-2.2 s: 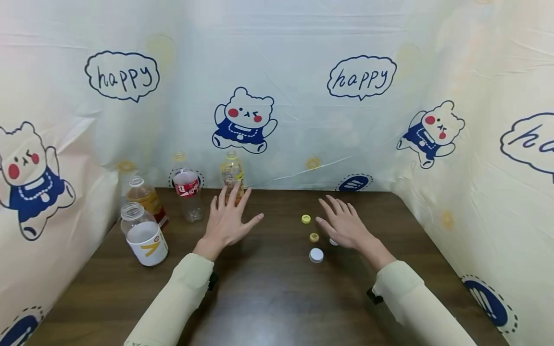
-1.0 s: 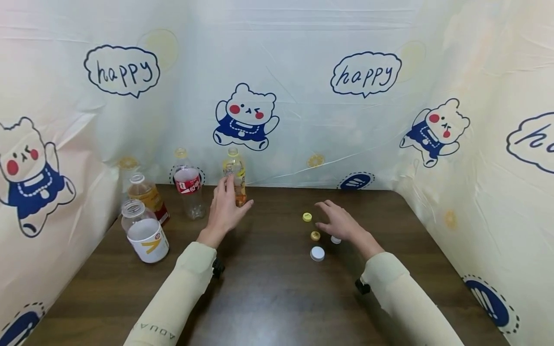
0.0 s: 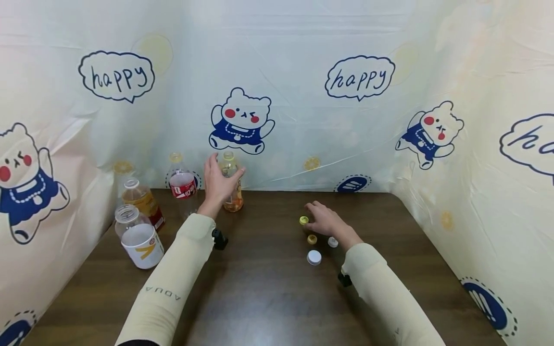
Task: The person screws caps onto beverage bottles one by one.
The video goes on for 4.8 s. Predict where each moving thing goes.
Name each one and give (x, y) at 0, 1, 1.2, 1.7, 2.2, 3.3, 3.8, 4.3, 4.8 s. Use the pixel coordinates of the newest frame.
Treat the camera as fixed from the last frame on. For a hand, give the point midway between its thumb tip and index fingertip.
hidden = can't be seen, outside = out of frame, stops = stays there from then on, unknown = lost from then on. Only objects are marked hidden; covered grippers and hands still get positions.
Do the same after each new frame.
clear bottle with yellow label: (231, 183) (230, 183) (231, 183) (232, 183) (231, 182) (232, 183) (231, 183) (236, 188) (240, 196)
light yellow bottle cap: (304, 220) (302, 219) (302, 219) (301, 219) (303, 217) (307, 205) (310, 199) stops
left hand: (221, 158) (223, 157) (224, 157) (224, 157) (222, 157) (221, 158) (223, 158) (230, 161) (236, 169)
right hand: (296, 217) (290, 218) (291, 220) (292, 222) (292, 220) (297, 206) (300, 200) stops

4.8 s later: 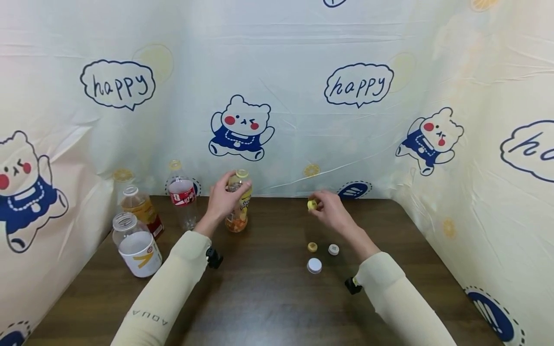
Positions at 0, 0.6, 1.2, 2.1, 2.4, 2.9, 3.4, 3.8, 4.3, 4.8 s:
clear bottle with yellow label: (239, 202) (242, 209) (243, 212) (246, 220) (248, 223) stops
light yellow bottle cap: (312, 206) (308, 207) (303, 208) (290, 204) (285, 202) (279, 204) (275, 208) stops
left hand: (235, 175) (241, 184) (245, 188) (258, 204) (261, 207) (263, 212) (266, 215) stops
right hand: (301, 206) (297, 209) (292, 210) (279, 206) (274, 206) (267, 207) (264, 212) stops

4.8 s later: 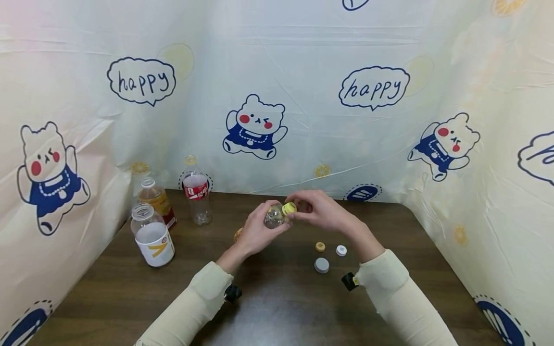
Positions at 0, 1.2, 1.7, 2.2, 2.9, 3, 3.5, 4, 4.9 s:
light yellow bottle cap: (289, 209) (286, 206) (280, 202) (275, 197) (279, 202) (279, 200) (280, 202) (283, 202) (285, 204)
left hand: (278, 215) (275, 211) (270, 208) (268, 205) (272, 208) (272, 208) (272, 208) (275, 210) (277, 211)
right hand: (279, 211) (285, 197) (273, 200) (269, 200) (268, 204) (270, 204) (272, 195) (273, 207) (273, 210)

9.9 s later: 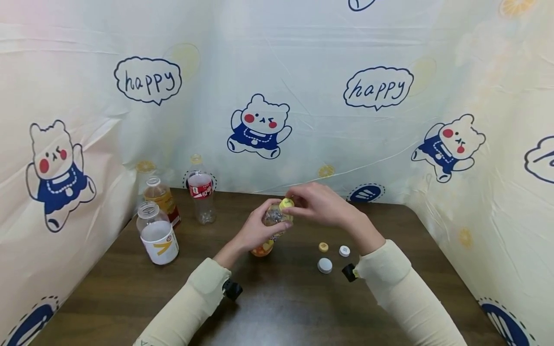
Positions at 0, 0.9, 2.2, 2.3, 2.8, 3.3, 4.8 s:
clear bottle with yellow label: (272, 228) (272, 207) (271, 188) stops
light yellow bottle cap: (287, 204) (278, 180) (272, 160) stops
left hand: (279, 212) (272, 188) (266, 166) (265, 167) (262, 164) (248, 170) (191, 174)
right hand: (276, 210) (317, 230) (314, 244) (315, 244) (315, 244) stops

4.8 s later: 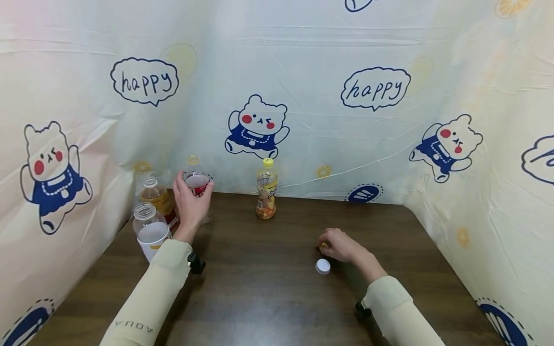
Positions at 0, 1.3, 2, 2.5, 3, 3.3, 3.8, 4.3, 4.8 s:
clear cola bottle with red label: (198, 191) (199, 190) (209, 193) (221, 195) (226, 198) (229, 199) (241, 201) (249, 205) (256, 206)
golden bottle cap: (323, 245) (320, 238) (316, 231) (315, 233) (314, 232) (313, 230) (309, 222) (307, 220) (306, 216)
left hand: (188, 175) (189, 171) (203, 175) (217, 179) (221, 181) (226, 183) (242, 186) (249, 191) (257, 193)
right hand: (312, 249) (310, 241) (304, 233) (304, 235) (303, 234) (302, 232) (298, 225) (297, 224) (294, 220)

